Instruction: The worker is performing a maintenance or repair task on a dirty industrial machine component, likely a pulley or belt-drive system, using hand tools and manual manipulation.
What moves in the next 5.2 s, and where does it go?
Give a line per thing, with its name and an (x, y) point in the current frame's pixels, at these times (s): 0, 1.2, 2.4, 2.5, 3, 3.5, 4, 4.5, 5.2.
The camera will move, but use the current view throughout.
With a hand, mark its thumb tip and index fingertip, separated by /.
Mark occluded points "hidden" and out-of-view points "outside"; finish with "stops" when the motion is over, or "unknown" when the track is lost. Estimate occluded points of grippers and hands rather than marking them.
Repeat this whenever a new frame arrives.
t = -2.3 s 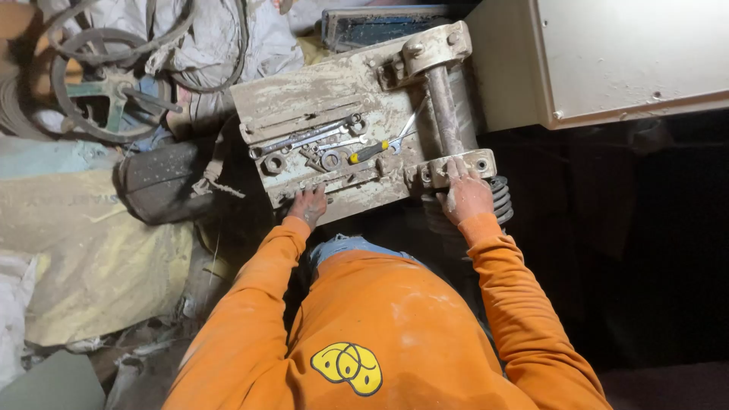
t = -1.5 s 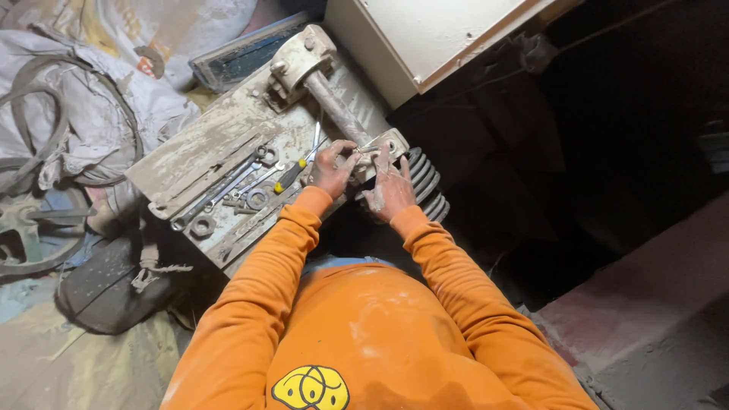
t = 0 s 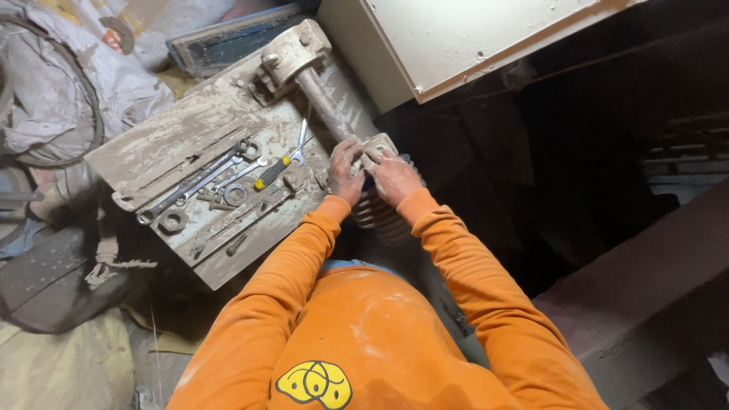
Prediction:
left hand: (360, 168)/(360, 148) (351, 186)/(340, 141) (350, 190)/(340, 142) (350, 189)/(340, 142) (353, 188)/(341, 142) (352, 189)/(340, 142) (350, 190)/(339, 143) (354, 182)/(344, 147) (353, 184)/(343, 149)
right hand: (377, 174)/(364, 158) (372, 160)/(374, 162) (373, 164)/(370, 158) (373, 160)/(373, 158) (399, 150)/(377, 118) (372, 159)/(372, 158) (373, 155)/(375, 158) (373, 160)/(375, 159) (374, 154)/(373, 149)

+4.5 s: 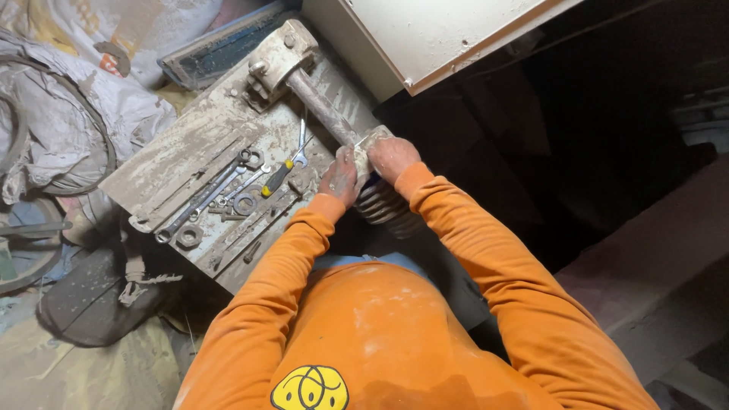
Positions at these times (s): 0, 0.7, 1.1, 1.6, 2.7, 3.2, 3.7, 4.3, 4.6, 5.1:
dusty hex bolt: hidden hidden hidden hidden hidden (375, 140) (367, 153) stops
left hand: (361, 179)/(349, 144) (360, 181)/(347, 146) (352, 185)/(347, 143) (351, 185)/(345, 142) (349, 184)/(345, 143) (347, 179)/(338, 150) (341, 182)/(330, 168) (352, 173)/(344, 170) (349, 173)/(345, 171) (357, 170)/(348, 165)
right hand: (378, 155)/(380, 155) (378, 150)/(376, 145) (376, 150)/(374, 149) (377, 154)/(378, 156) (374, 158)/(375, 162) (383, 151)/(377, 142) (377, 158)/(375, 152) (384, 172)/(385, 154) (379, 167)/(379, 155) (370, 172)/(382, 162)

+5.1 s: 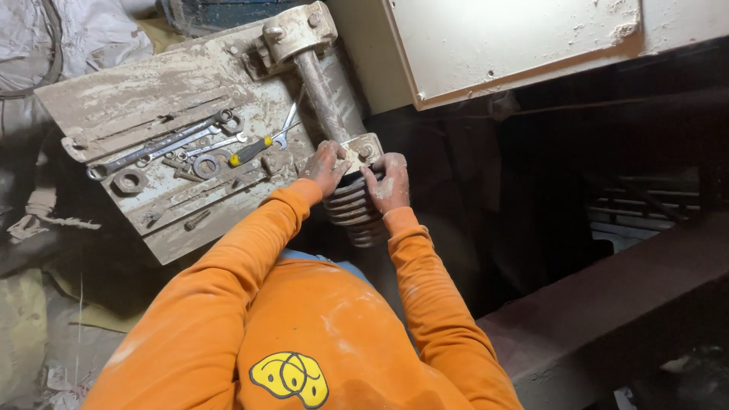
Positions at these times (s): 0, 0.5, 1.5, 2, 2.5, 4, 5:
right hand: (363, 169)/(377, 163) (372, 156)/(374, 158) (364, 153)/(367, 155) (363, 149)/(368, 159) (365, 152)/(365, 157) (363, 158)/(363, 163) (399, 193)/(410, 189)

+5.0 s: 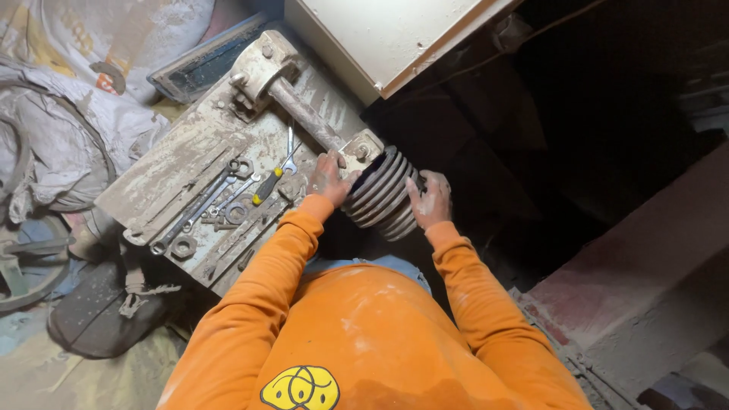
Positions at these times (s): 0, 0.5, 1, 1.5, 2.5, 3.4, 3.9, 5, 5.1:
dusty hex bolt: (361, 151) (361, 151) (361, 151) (361, 151) (361, 151) (370, 180) hidden (373, 169) (373, 169)
cream metal bearing cap: (351, 158) (346, 158) (351, 162) (346, 170) (345, 188) (355, 187) (354, 176) stops
left hand: (358, 173)/(339, 163) (349, 171)/(341, 155) (348, 179)/(341, 159) (318, 163)/(315, 167) (309, 181)/(315, 179) (375, 197)/(330, 166) (346, 183)/(345, 162) (365, 196)/(346, 154) (362, 196)/(341, 155)
right hand: (407, 184)/(420, 175) (399, 179)/(408, 172) (370, 167)/(384, 146) (370, 177)/(374, 144) (380, 179)/(359, 149) (368, 186)/(374, 170) (369, 173)/(367, 174) (427, 177)/(430, 165) (420, 175)/(418, 163)

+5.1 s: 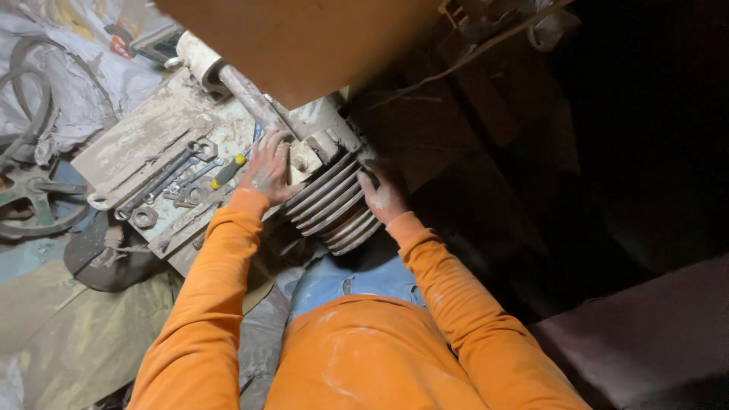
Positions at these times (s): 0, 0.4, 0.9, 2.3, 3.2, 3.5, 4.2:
left hand: (304, 189)/(283, 143) (302, 187)/(287, 147) (300, 189)/(287, 149) (299, 171)/(293, 164) (302, 168)/(287, 148) (320, 155)/(313, 163) (318, 158)/(288, 142)
right hand: (359, 176)/(363, 161) (326, 180)/(334, 160) (302, 174)/(316, 152) (310, 168)/(318, 148) (320, 162)/(318, 147) (318, 166)/(318, 146) (316, 165)/(322, 142)

